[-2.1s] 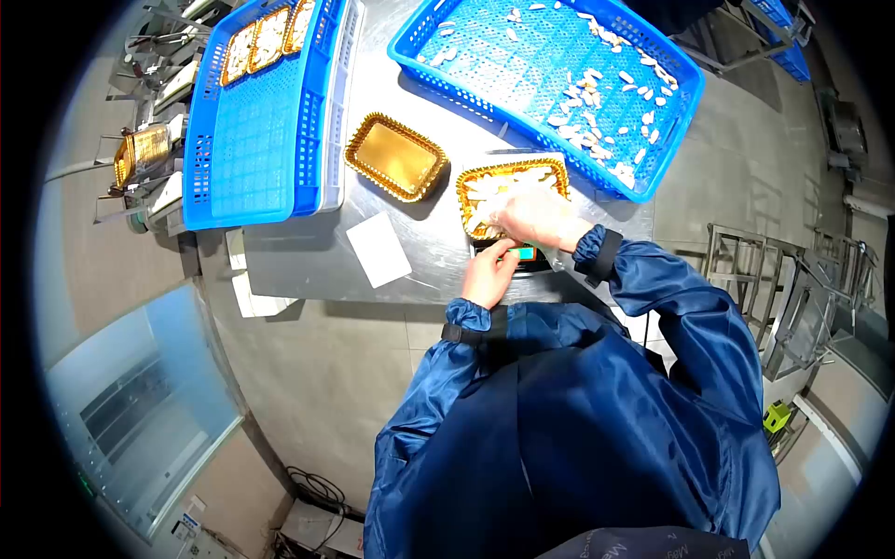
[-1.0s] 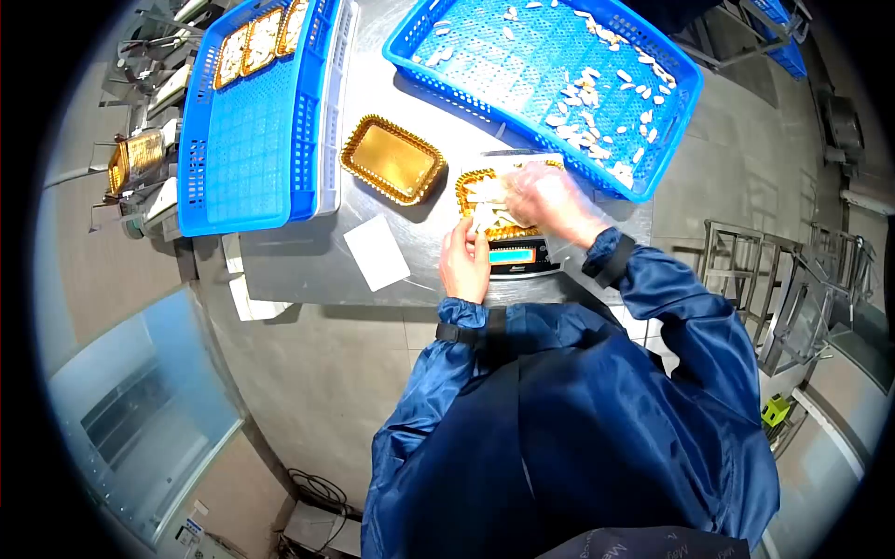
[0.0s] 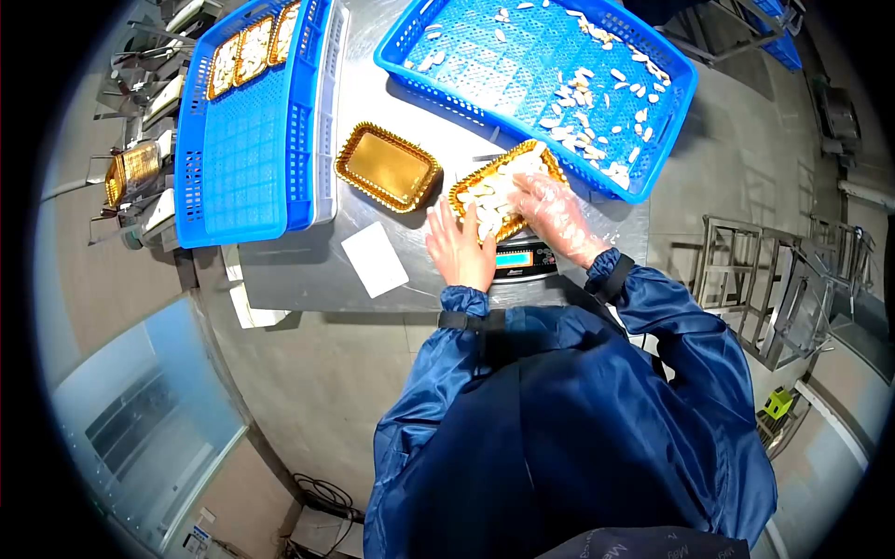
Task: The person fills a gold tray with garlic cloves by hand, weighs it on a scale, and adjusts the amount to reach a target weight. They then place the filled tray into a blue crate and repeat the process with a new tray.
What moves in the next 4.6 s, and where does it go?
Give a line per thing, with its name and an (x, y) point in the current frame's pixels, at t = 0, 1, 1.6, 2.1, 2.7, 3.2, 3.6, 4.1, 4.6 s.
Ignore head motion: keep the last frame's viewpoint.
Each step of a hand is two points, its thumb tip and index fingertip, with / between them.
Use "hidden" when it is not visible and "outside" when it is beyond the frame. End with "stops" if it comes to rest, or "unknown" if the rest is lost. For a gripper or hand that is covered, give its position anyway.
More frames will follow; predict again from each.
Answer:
gold tray: (508, 194) (493, 190) (491, 192) (489, 190) (491, 189) (491, 187) (489, 187) (497, 189) (497, 189)
left hand: (487, 230)/(472, 197) (480, 212)/(462, 182) (465, 217)/(443, 188) (469, 219)/(446, 187) (497, 224)/(485, 190) (495, 222)/(485, 189) (511, 215)/(490, 181) (544, 238)/(549, 235) (519, 237)/(532, 226)
right hand: (521, 208)/(515, 189) (519, 175)/(517, 159) (505, 176)/(501, 165) (505, 187)/(506, 180) (500, 182)/(513, 176) (497, 175)/(503, 169) (506, 176)/(505, 172) (617, 217)/(615, 208) (601, 200)/(600, 201)

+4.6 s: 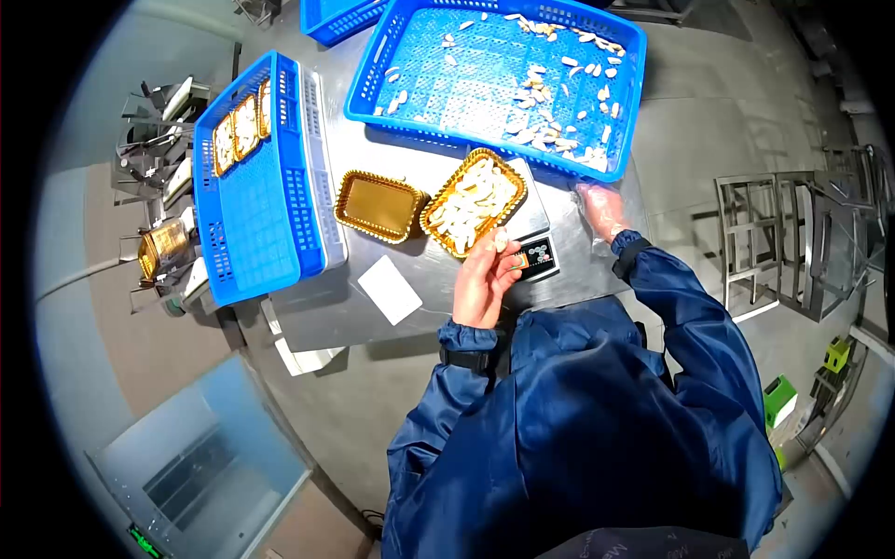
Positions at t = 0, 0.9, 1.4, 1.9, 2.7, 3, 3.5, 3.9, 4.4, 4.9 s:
small metal blade: hidden (579, 208) (582, 236) (635, 217) (644, 224) (641, 225) (639, 229) (640, 228) (640, 225) (645, 220)
garlic clove: (501, 239) (504, 236) (559, 243) (615, 228) (626, 233) stops
left hand: (485, 241)/(500, 228) (494, 239)/(507, 226) (551, 240)/(562, 234) (606, 226)/(612, 220) (621, 229)/(624, 223) (623, 230)/(624, 224) (623, 232)/(619, 224) (626, 231)/(621, 222) (627, 232)/(618, 221) (621, 227)/(621, 217)
right hand: (582, 188)/(582, 189) (579, 206)/(584, 205) (593, 247)/(585, 231) (654, 218)/(649, 210) (655, 218)/(652, 220) (651, 220)/(648, 221) (651, 220)/(647, 221) (652, 218)/(648, 219) (651, 215)/(649, 217) (656, 212)/(650, 211)

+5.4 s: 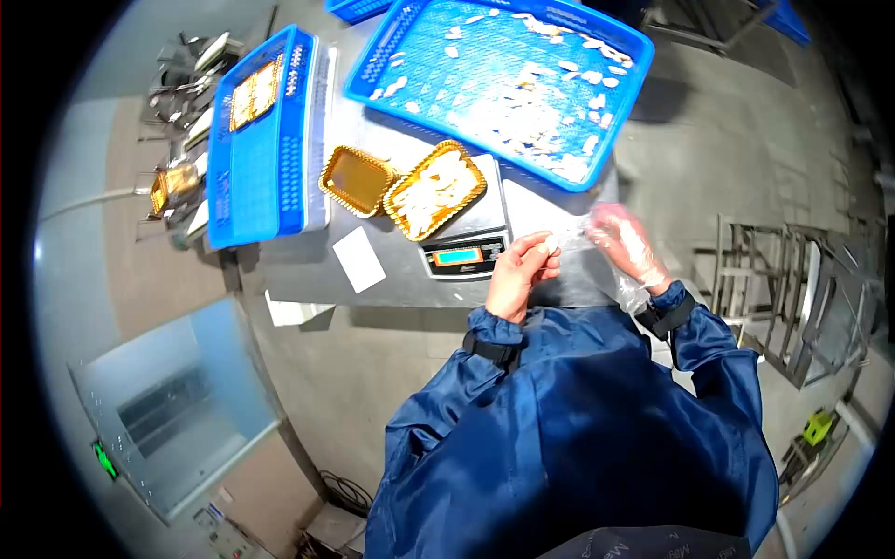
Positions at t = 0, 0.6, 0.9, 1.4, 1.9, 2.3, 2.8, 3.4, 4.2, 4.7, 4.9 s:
small metal blade: (582, 228) hidden hidden hidden hidden hidden hidden hidden hidden hidden (513, 229)
garlic clove: hidden hidden hidden hidden hidden hidden hidden (467, 231) (470, 240) (478, 236) (493, 236)
left hand: (542, 241)/(546, 232) (420, 240)/(413, 229) (402, 248)/(397, 238) (414, 234)/(406, 223) (429, 216)/(423, 215) (426, 221)/(421, 205) (423, 220)/(410, 200) (465, 233)/(468, 218) (469, 238)/(471, 226) (476, 235)/(481, 225) (489, 238)/(493, 227)
right hand: (596, 225)/(596, 221) (535, 198)/(536, 189) (492, 176)/(500, 180) (460, 173)/(466, 170) (442, 201)/(447, 195) (435, 182)/(436, 173) (418, 182)/(424, 179) (566, 211)/(567, 217) (512, 180)/(518, 182) (534, 208)/(539, 203) (520, 225)/(512, 212)

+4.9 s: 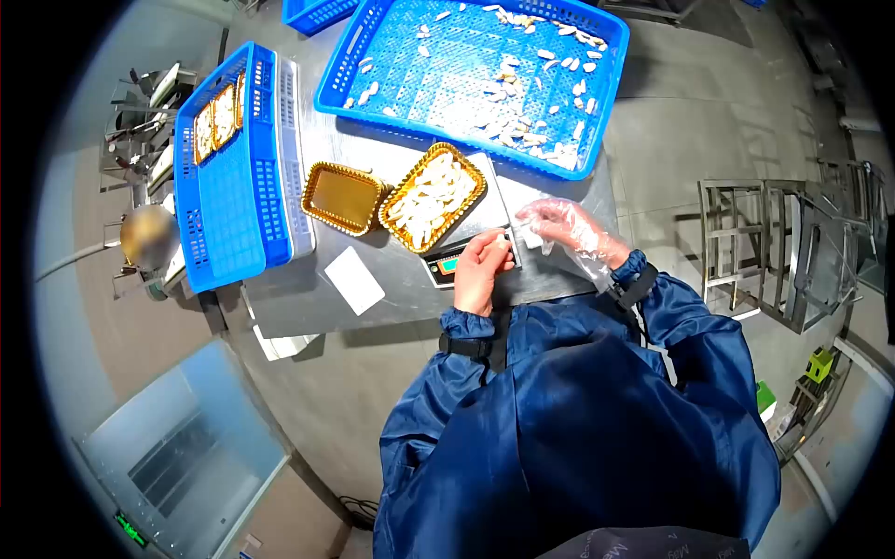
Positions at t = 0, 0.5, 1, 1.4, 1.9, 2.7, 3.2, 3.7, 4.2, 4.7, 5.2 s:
gold tray: (432, 198) (432, 198) (432, 198) (432, 198) (432, 198) (425, 201) (425, 201) (425, 201) (425, 201) (422, 203) (238, 199)
small metal blade: (526, 226) (532, 236) (545, 241) (555, 235) (561, 231) hidden hidden hidden hidden hidden hidden
garlic clove: (505, 236) (518, 239) (528, 243) (538, 245) (525, 240) hidden hidden hidden hidden hidden hidden
left hand: (503, 239)/(503, 227) (524, 236)/(520, 224) (528, 242)/(529, 226) (539, 245)/(540, 232) (522, 241)/(523, 225) (398, 255)/(397, 245) (392, 251)/(394, 243) (392, 251)/(395, 244) (386, 256)/(389, 249) (392, 254)/(395, 246) (288, 289)/(295, 279)
right hand: (534, 222)/(522, 209) (545, 237)/(542, 233) (559, 239)/(558, 231) (568, 233)/(567, 230) (572, 227)/(572, 228) (471, 187)/(472, 173) (462, 189)/(470, 177) (451, 172)/(463, 167) (476, 153)/(489, 157) (457, 166)/(470, 167) (254, 149)/(266, 149)

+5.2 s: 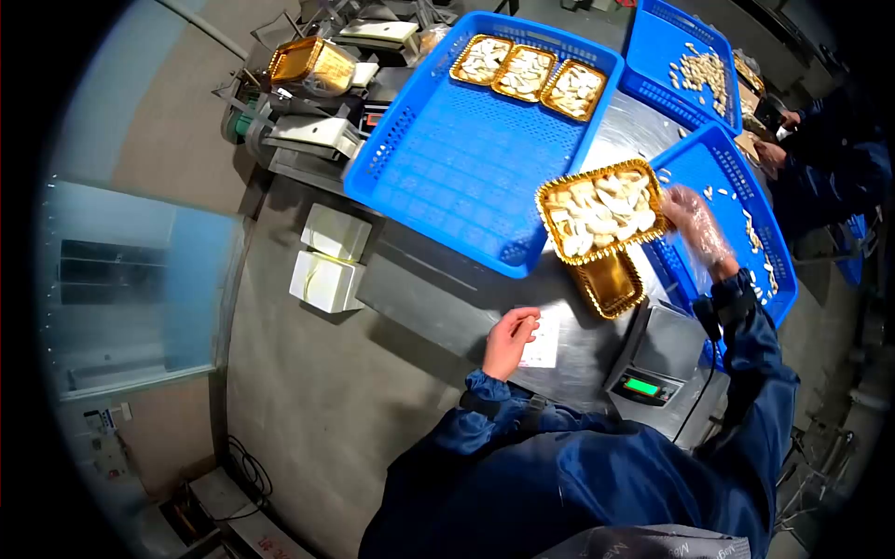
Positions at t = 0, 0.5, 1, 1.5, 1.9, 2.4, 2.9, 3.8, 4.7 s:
gold tray: (603, 211) (457, 147) (449, 118) (438, 152) stops
gold tray: (610, 279) (610, 279) (610, 279) (610, 279) (610, 279) (604, 268) (610, 275) (658, 253) (674, 355)
left hand: (530, 315)/(535, 309) (396, 300)/(404, 296) (433, 276)/(443, 272) (443, 240)/(449, 254) (419, 275)/(423, 287) (573, 318)/(568, 309) (592, 306)/(590, 301) (594, 300)/(590, 301) (654, 352)/(652, 340)
right hand: (660, 200)/(658, 206) (495, 113)/(510, 114) (468, 138)/(468, 140) (456, 240)/(475, 242) (449, 305)/(459, 287) (601, 299)/(606, 295) (605, 313)/(607, 310) (679, 288)/(682, 283) (744, 262)/(754, 261)

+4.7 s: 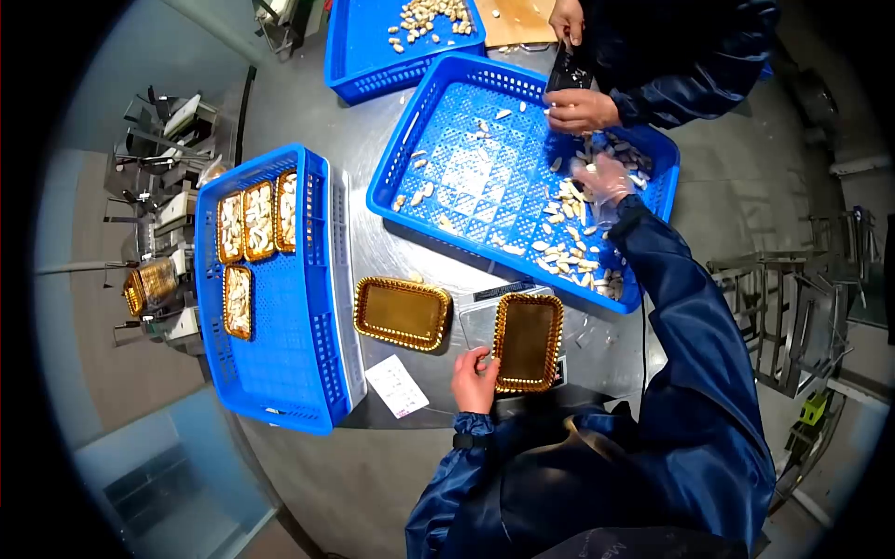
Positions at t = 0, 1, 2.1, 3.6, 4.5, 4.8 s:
gold tray: (527, 342) (507, 342) (515, 334) stops
handful of garlic cloves: (586, 170) (503, 348) (500, 338) stops
handful of garlic cloves: hidden (574, 269) (572, 262) (537, 335) (528, 337) (528, 337)
left hand: (493, 357)/(483, 348) (468, 348)/(459, 338) (465, 361)/(454, 347) (462, 374)/(455, 362) (463, 377)/(458, 366) (472, 374)/(467, 363)
right hand: (575, 173)/(597, 156) (517, 352)/(503, 326) (580, 264)/(574, 253) (550, 322)/(544, 308) (566, 322)/(567, 314) (541, 342)/(540, 333)

